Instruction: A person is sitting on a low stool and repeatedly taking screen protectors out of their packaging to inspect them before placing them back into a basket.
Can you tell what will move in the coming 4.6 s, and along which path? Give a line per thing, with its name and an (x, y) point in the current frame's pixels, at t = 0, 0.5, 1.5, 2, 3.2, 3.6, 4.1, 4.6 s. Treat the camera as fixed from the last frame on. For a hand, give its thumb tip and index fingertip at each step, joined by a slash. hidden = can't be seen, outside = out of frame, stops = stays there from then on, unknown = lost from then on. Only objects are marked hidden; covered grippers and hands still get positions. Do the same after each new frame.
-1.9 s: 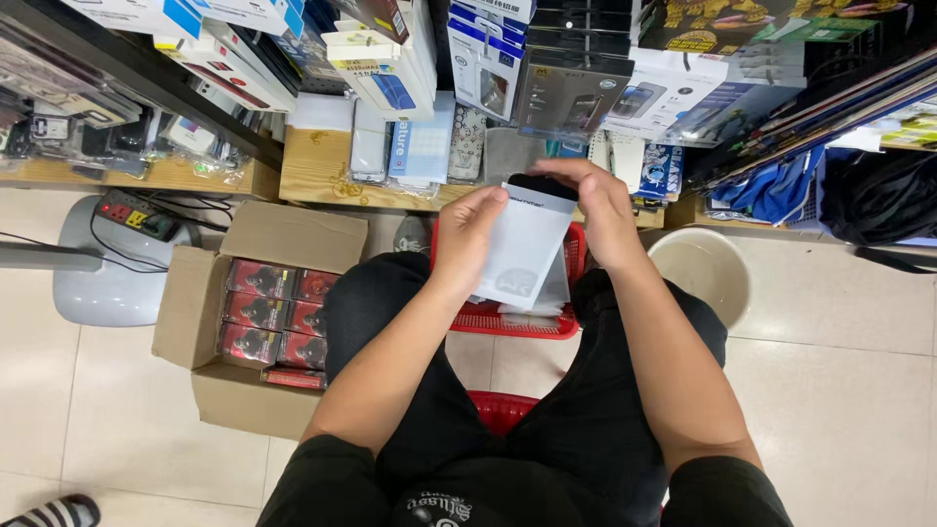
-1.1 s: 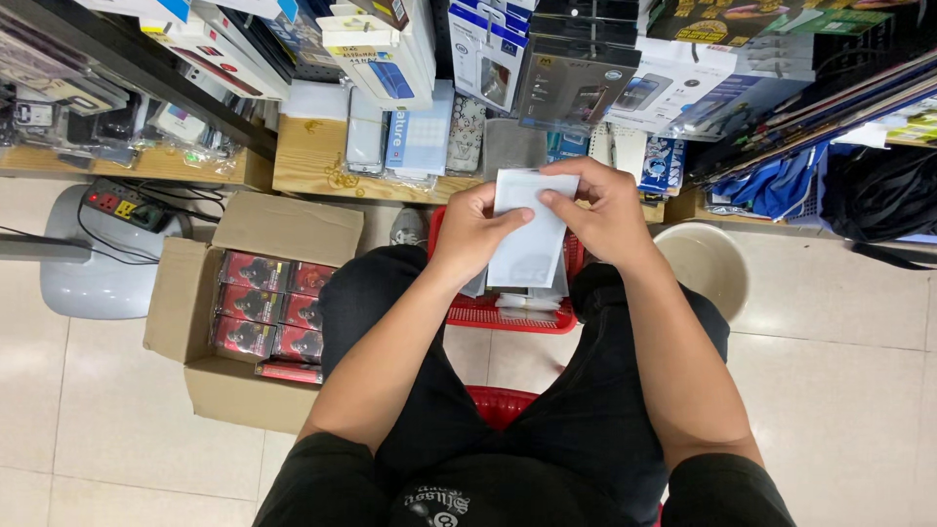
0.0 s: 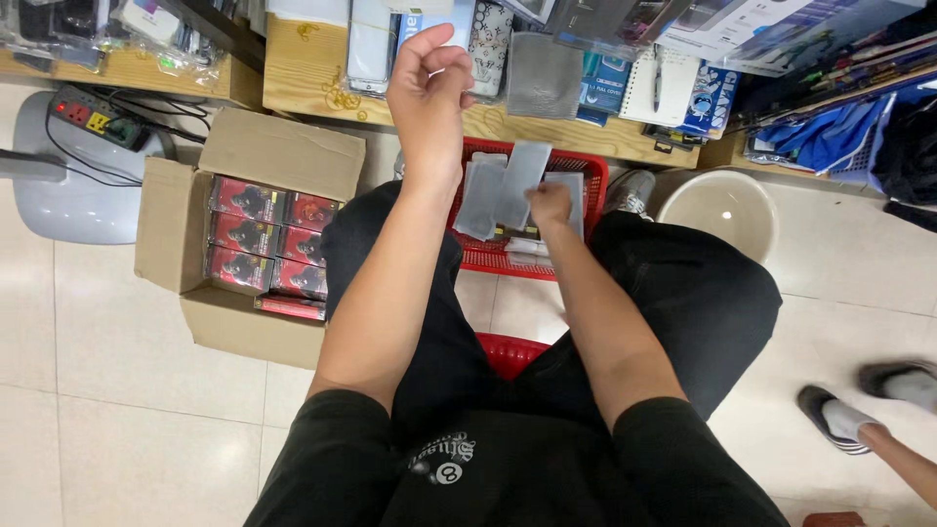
white screen protector sleeve: (520, 183) (492, 183) (494, 199) (496, 207) stops
white screen protector sleeve: (565, 202) (565, 202) (565, 202) (559, 201) (549, 97) (539, 99) (556, 101) (595, 187)
black screen protector with wing logo: hidden hidden hidden hidden hidden hidden outside (657, 97)
left hand: (455, 70)/(450, 34) (490, 71)/(491, 57) (528, 125)/(551, 145) (516, 73)/(541, 128) (509, 54)/(585, 56) (498, 73)/(574, 69) (511, 84)/(587, 88) (576, 148)/(634, 189)
right hand: (525, 189)/(530, 188) (499, 216)/(496, 218) (554, 223)/(565, 214) (571, 217)/(568, 219) (653, 161)/(641, 186) (528, 190)/(581, 121) (541, 176)/(575, 134) (667, 138)/(680, 85)

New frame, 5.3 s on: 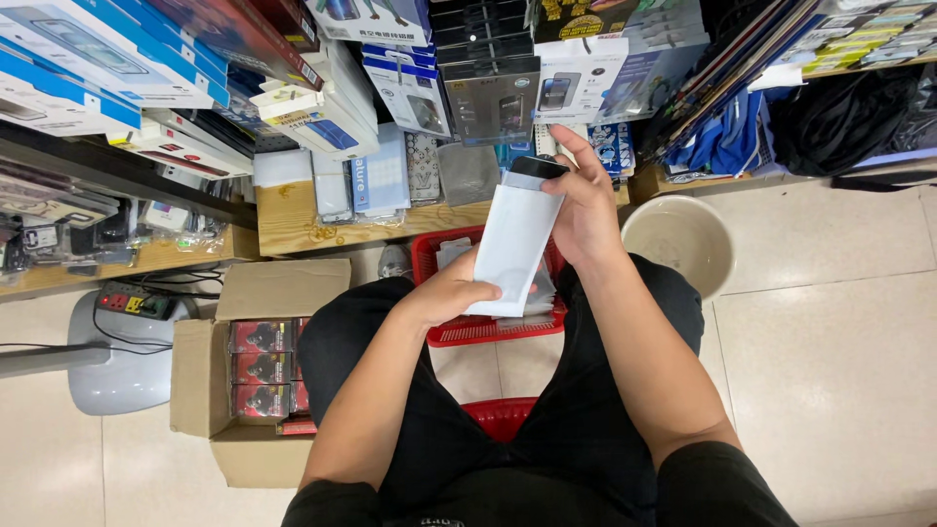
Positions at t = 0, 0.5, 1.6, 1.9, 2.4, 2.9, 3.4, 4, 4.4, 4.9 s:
white screen protector sleeve: (514, 244) (514, 247) (489, 242) (497, 246) (471, 224) (460, 220) (415, 204) (458, 216) (428, 202) (393, 202)
black screen protector with wing logo: (536, 170) (534, 175) (577, 178) (512, 229) (475, 218) (465, 215) (416, 192) (461, 216) (434, 206) (394, 194)
left hand: (513, 302)/(532, 258) (495, 238)/(512, 224) (475, 241)/(515, 235) (477, 225)/(511, 232) (438, 206)/(501, 213) (436, 210)/(487, 207) (376, 191)/(427, 176) (425, 211)/(469, 198) (393, 200)/(436, 184) (354, 195)/(409, 171)
right hand: (542, 192)/(550, 130) (556, 174)/(544, 144) (675, 104)/(619, 87) (562, 131)/(507, 143) (552, 165)/(514, 127) (489, 211)/(486, 142) (440, 281)/(413, 226) (475, 216)/(475, 145) (434, 281)/(413, 217) (415, 324)/(388, 273)

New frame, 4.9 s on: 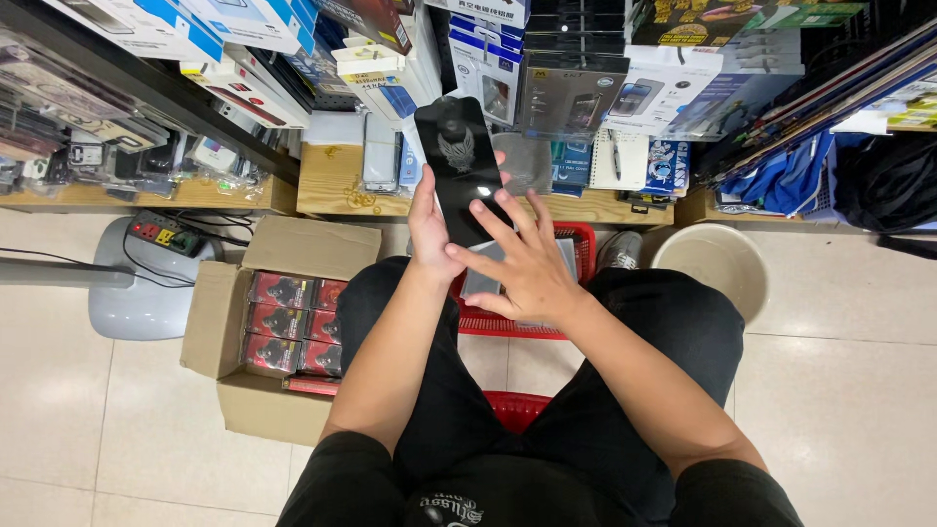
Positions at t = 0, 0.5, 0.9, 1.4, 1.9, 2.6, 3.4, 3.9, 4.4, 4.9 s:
white screen protector sleeve: (458, 180) (451, 169) (480, 178) (498, 195) (510, 197) (528, 213) (538, 227) (525, 213) (537, 230) (534, 222)
black screen protector with wing logo: (463, 171) (442, 164) (474, 177) (499, 193) (510, 194) (527, 212) (541, 228) (526, 211) (545, 225) (537, 221)
left hand: (424, 166)/(482, 151) (403, 158)/(460, 140) (430, 173)/(491, 163) (454, 184)/(510, 168) (462, 180)/(523, 171) (487, 199)/(561, 211) (514, 206)/(558, 201) (502, 202)/(555, 194) (520, 216)/(557, 198) (518, 222)/(568, 210)
right hand: (462, 304)/(445, 249) (511, 265)/(498, 208) (519, 265)/(500, 205) (503, 292)/(476, 238) (497, 296)/(472, 237) (567, 225)/(577, 148) (551, 225)/(562, 145) (574, 212)/(592, 136) (546, 234)/(540, 169) (585, 210)/(580, 145)

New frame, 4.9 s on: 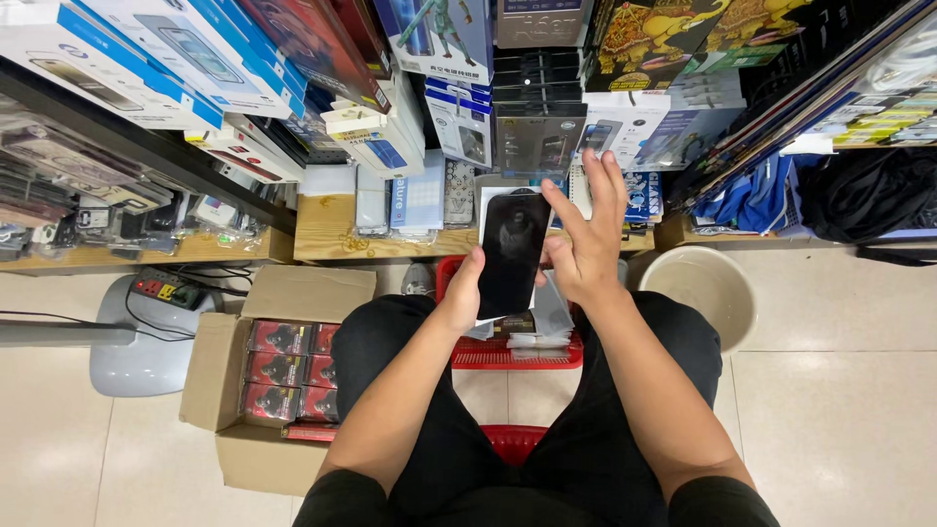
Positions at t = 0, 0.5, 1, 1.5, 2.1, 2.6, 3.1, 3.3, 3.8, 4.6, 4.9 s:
white screen protector sleeve: (508, 256) (504, 252) (502, 242) (451, 211) (437, 219) (444, 231) (451, 231) (452, 228) (483, 240) (519, 257) (517, 248)
black screen protector with wing logo: (511, 255) (501, 250) (495, 243) (441, 212) (432, 208) (447, 205) (458, 208) (465, 208) (501, 224) (533, 251) (531, 247)
left hand: (493, 257)/(539, 244) (459, 227)/(533, 237) (470, 224)/(500, 225) (417, 203)/(447, 196) (396, 202)/(442, 177) (414, 200)/(447, 182) (435, 201)/(440, 184) (456, 209)/(442, 185) (505, 260)/(498, 197) (537, 315)/(536, 223) (536, 310)/(531, 219)
right hand: (550, 242)/(541, 185) (546, 245)/(541, 183) (526, 254)/(522, 187) (476, 325)/(464, 253) (476, 300)/(468, 240) (477, 301)/(477, 236) (486, 299)/(474, 241) (495, 298)/(474, 246) (523, 291)/(485, 242) (585, 232)/(535, 199) (562, 221)/(542, 184)

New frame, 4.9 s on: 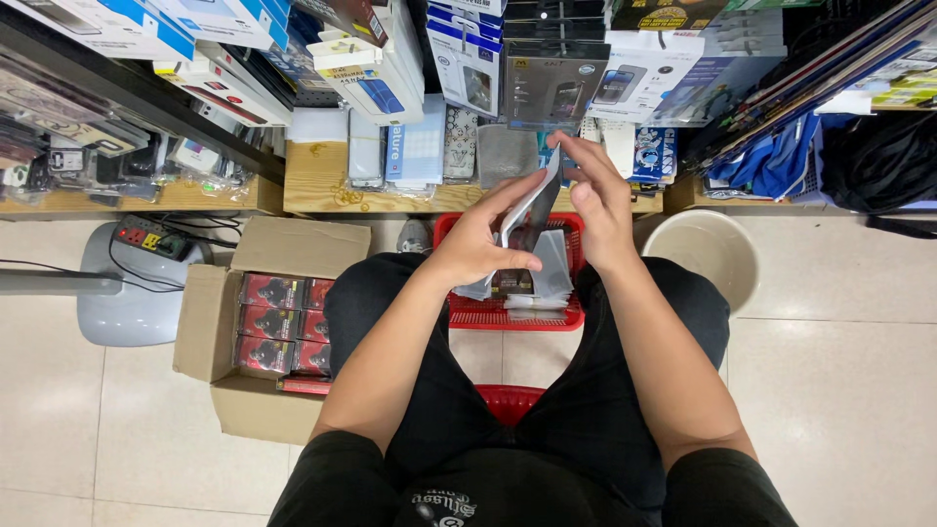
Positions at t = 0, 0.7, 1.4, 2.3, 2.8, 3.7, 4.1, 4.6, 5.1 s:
white screen protector sleeve: (524, 208) (455, 176) (463, 183) (467, 185) (468, 188) (474, 192) (511, 213) (529, 240) (541, 249)
black screen protector with wing logo: (540, 208) (597, 204) (593, 204) (594, 209) (592, 212) (594, 212) (570, 192) (560, 194) (597, 210)
left hand: (541, 276)/(541, 176) (476, 175)/(466, 151) (485, 180)/(460, 144) (466, 173)/(466, 151) (467, 172)/(466, 150) (468, 173)/(480, 155) (523, 201)/(512, 159) (540, 218)/(546, 192) (533, 220)/(556, 225)
right hand: (578, 179)/(556, 136) (676, 154)/(608, 113) (665, 149)/(602, 113) (668, 158)/(597, 129) (662, 158)/(601, 128) (666, 154)/(606, 130) (634, 139)/(603, 111) (621, 134)/(604, 124) (709, 149)/(609, 121)

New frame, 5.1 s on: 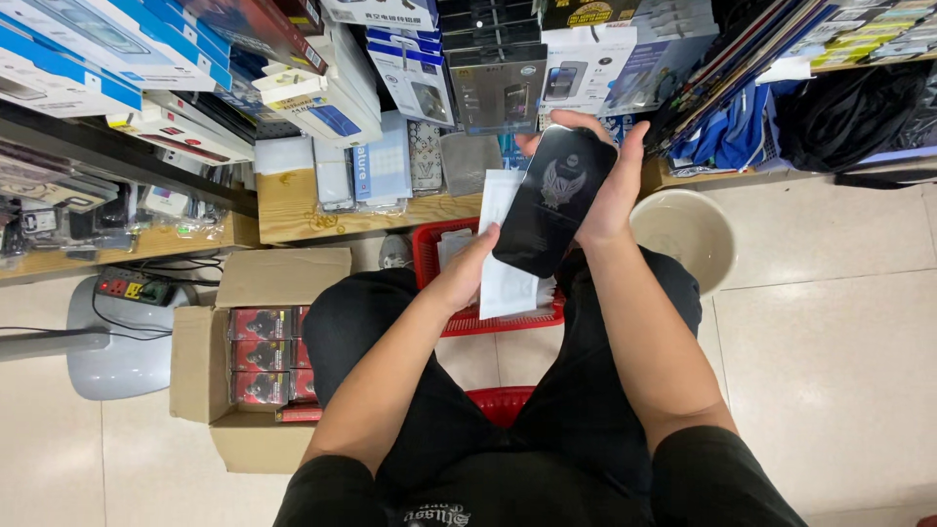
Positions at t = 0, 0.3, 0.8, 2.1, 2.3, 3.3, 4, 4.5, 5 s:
white screen protector sleeve: (508, 246) (460, 197) (471, 216) (460, 226) (460, 223) (491, 277) (497, 281) (515, 278) (465, 248)
black screen protector with wing logo: (553, 201) (565, 195) (552, 209) (544, 225) (537, 233) (570, 188) (561, 193) (531, 190) (480, 189)
left hand: (495, 219)/(521, 221) (451, 197)/(464, 194) (466, 205)/(462, 184) (457, 197)/(462, 189) (444, 190)/(448, 189) (507, 249)/(509, 248) (514, 257)/(511, 261) (514, 232)/(517, 227) (459, 193)/(460, 194)
right hand: (648, 129)/(553, 114) (634, 115)/(548, 123) (607, 116)/(514, 137) (565, 141)/(488, 166) (544, 155)/(480, 180) (641, 98)/(555, 109) (627, 105)/(543, 113) (595, 114)/(513, 122) (524, 152)/(477, 162)

